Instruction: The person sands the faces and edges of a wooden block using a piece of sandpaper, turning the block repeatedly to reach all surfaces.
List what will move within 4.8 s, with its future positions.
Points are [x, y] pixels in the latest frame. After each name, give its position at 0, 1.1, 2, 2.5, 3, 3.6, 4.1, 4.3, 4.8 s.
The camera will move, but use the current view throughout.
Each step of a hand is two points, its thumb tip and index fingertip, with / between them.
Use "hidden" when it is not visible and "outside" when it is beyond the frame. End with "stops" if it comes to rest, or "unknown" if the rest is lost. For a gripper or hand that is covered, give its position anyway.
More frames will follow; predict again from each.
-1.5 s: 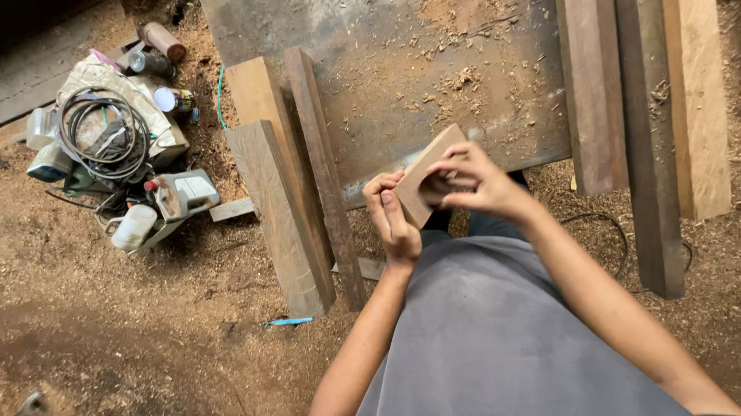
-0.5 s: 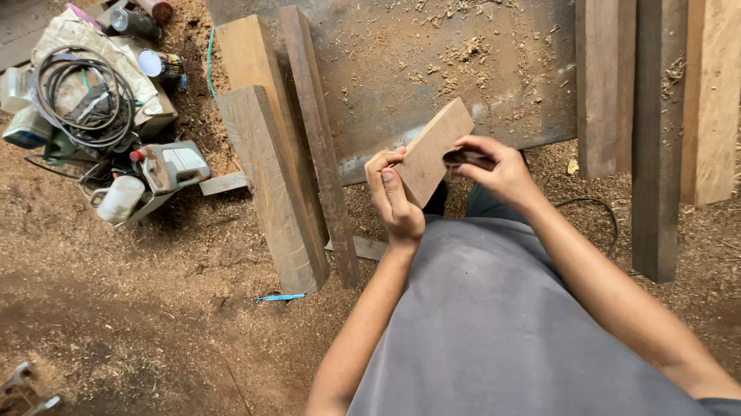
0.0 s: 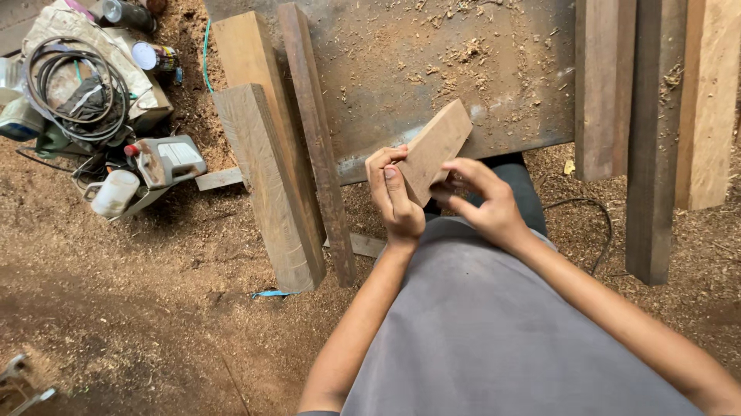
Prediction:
short wooden block: [433, 150] [428, 142] [432, 136] [431, 133] [428, 130] [429, 146] [429, 150] [433, 140] [436, 136]
dark piece of sandpaper: [443, 187] [415, 177] [423, 171] [425, 152] [418, 151] [449, 146] [450, 138] [419, 174] [421, 171]
left hand: [389, 168]/[403, 155] [383, 168]/[397, 155] [395, 158]/[410, 148] [398, 153]/[409, 143] [391, 153]/[399, 144] stops
right hand: [449, 200]/[447, 166] [428, 192]/[424, 165] [436, 188]/[432, 157] [440, 168]/[435, 140] [425, 170]/[421, 141] [448, 153]/[445, 128] [445, 139]/[444, 122] [438, 202]/[433, 170] [436, 190]/[431, 160]

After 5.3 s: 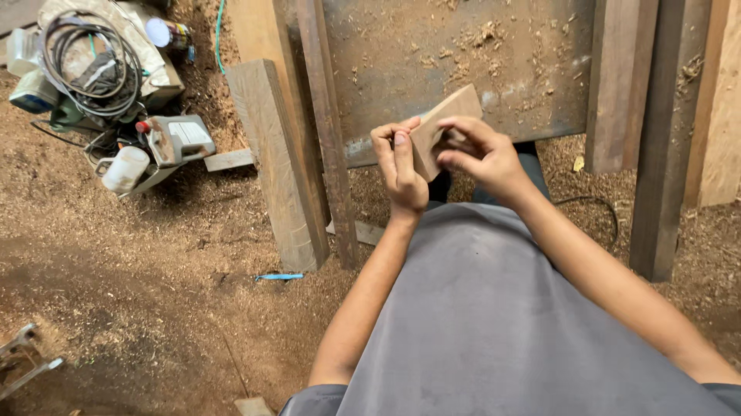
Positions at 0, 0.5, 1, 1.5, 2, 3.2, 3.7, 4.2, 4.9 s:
short wooden block: [442, 127] [439, 134] [443, 132] [448, 138] [460, 135] [447, 111] [433, 113] [436, 116] [446, 132]
dark piece of sandpaper: [441, 141] [450, 130] [447, 125] [457, 106] hidden [425, 119] [418, 120] [432, 109] [451, 109]
left hand: [397, 135]/[405, 129] [398, 132]/[409, 129] [405, 134]/[415, 127] [412, 137]/[418, 130] [428, 134]/[433, 124] [397, 109]/[408, 103] [374, 95]/[371, 79] [378, 90]/[391, 81] [464, 127]/[439, 118]
right hand: [448, 160]/[445, 129] [451, 140]/[450, 112] [456, 126]/[449, 121] [455, 89]/[458, 101] [463, 85]/[458, 95] [425, 110]/[426, 107] [439, 138]/[434, 128] [438, 116]/[433, 104] [468, 123]/[461, 116]

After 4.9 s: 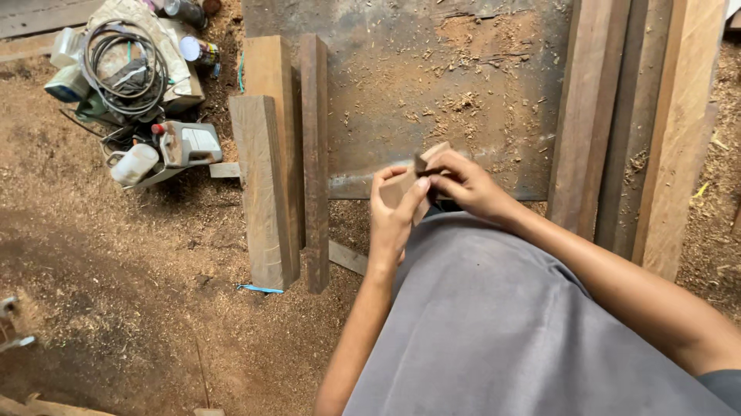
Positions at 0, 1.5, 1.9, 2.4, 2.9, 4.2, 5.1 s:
short wooden block: [412, 185] [421, 177] [411, 172] [435, 134] [430, 143] [415, 140] [421, 140]
dark piece of sandpaper: [423, 166] [432, 169] [406, 173] [413, 158] [432, 143] [407, 155] [421, 149]
left hand: [421, 184]/[406, 173] [439, 177]/[435, 149] [433, 179]/[432, 149] [447, 178]/[449, 129] [446, 178]/[443, 127] [445, 171]/[449, 134] [450, 169]/[448, 134]
right hand: [436, 181]/[431, 174] [450, 150]/[450, 152] [404, 202]/[410, 191] [427, 181]/[416, 163] [417, 192]/[428, 162] [396, 178]/[405, 120] [414, 159]/[416, 127]

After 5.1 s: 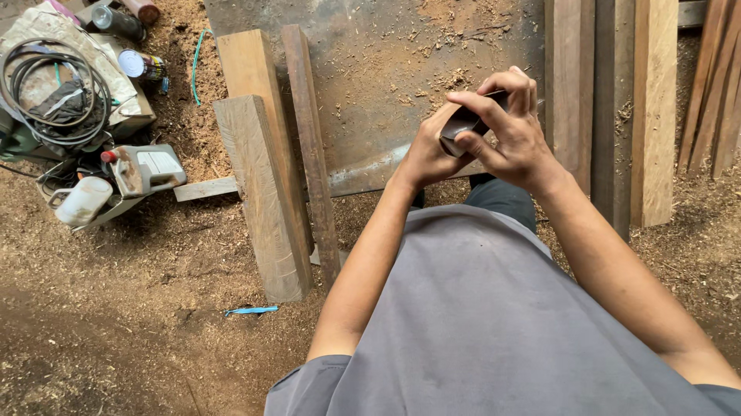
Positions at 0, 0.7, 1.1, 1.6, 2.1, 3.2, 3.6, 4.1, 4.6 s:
short wooden block: [447, 120] [455, 124] [466, 121] [467, 122] [472, 124] [452, 126] [457, 151] [456, 143] [448, 149]
dark piece of sandpaper: [463, 127] [460, 143] [468, 138] [471, 131] [484, 125] [460, 138] [483, 128] [474, 140] [468, 134]
left hand: [482, 146]/[477, 110] [470, 136]/[471, 91] [475, 162]/[478, 100] [481, 152]/[484, 108] [486, 149]/[493, 110] [470, 170]/[477, 136] [480, 170]/[483, 116] [490, 173]/[459, 106] [483, 177]/[437, 119]
right hand: [457, 139]/[455, 105] [426, 174]/[444, 137] [441, 169]/[456, 141] [444, 163]/[455, 136] [457, 151]/[472, 121] [436, 173]/[439, 136] [467, 142]/[471, 114] [490, 113]/[455, 106] [479, 119]/[470, 115]

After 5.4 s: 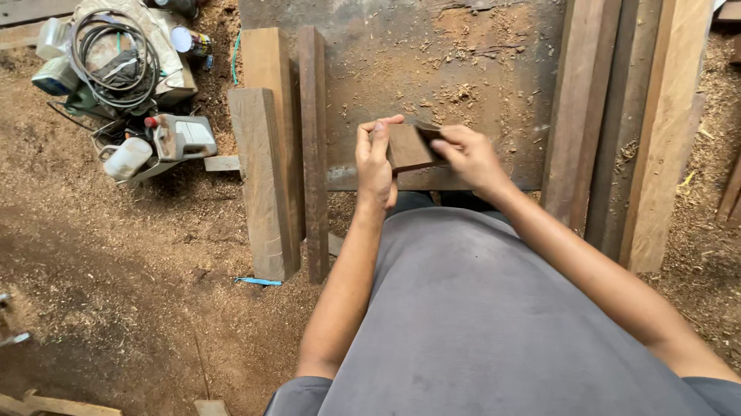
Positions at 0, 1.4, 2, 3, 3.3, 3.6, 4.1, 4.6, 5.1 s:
short wooden block: [415, 146] [416, 140] [409, 140] [413, 130] [405, 133] [413, 134] [416, 139] [420, 127] [417, 131]
dark piece of sandpaper: [428, 138] [386, 151] [429, 130] [389, 136] [411, 131] [404, 142] [430, 139] [434, 129] [436, 133]
left hand: [378, 122]/[388, 124] [355, 147]/[362, 145] [359, 135]/[366, 135] [351, 121]/[360, 120] [367, 120]/[376, 119] [366, 126]/[374, 126] [372, 123]/[383, 123] [380, 107]/[390, 108] [370, 111]/[376, 111]
right hand: [436, 143]/[430, 129] [415, 164]/[400, 149] [434, 142]/[423, 131] [404, 161]/[391, 135] [414, 156]/[402, 112] [417, 158]/[406, 121] [431, 162]/[423, 122] [437, 145]/[435, 110] [439, 152]/[437, 117]

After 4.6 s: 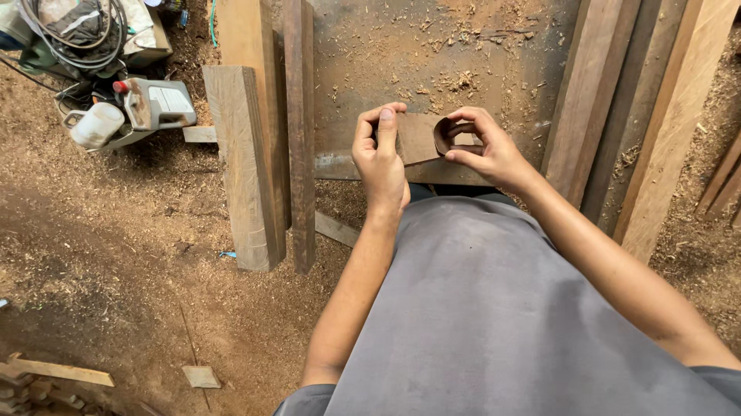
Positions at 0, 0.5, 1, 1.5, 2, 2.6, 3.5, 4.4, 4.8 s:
short wooden block: [428, 136] [424, 138] [420, 137] [418, 139] [420, 143] [413, 139] [411, 151] [398, 170] [394, 151]
dark piece of sandpaper: [443, 135] [445, 137] [436, 141] [424, 136] [445, 131] [440, 130] [385, 145] [408, 148] [399, 135]
left hand: [386, 111]/[396, 111] [374, 113]/[381, 113] [369, 109]/[373, 110] [381, 110]/[385, 109] [378, 116]/[381, 117] [362, 114]/[371, 114] [345, 133]/[358, 126] [357, 170]/[368, 157] [330, 149]/[339, 138]
right hand: [445, 153]/[446, 113] [446, 159]/[447, 118] [436, 166]/[434, 121] [429, 160]/[430, 115] [445, 149]/[442, 110] [438, 151]/[429, 107] [407, 159]/[397, 132] [409, 153]/[402, 138] [393, 155]/[389, 133]

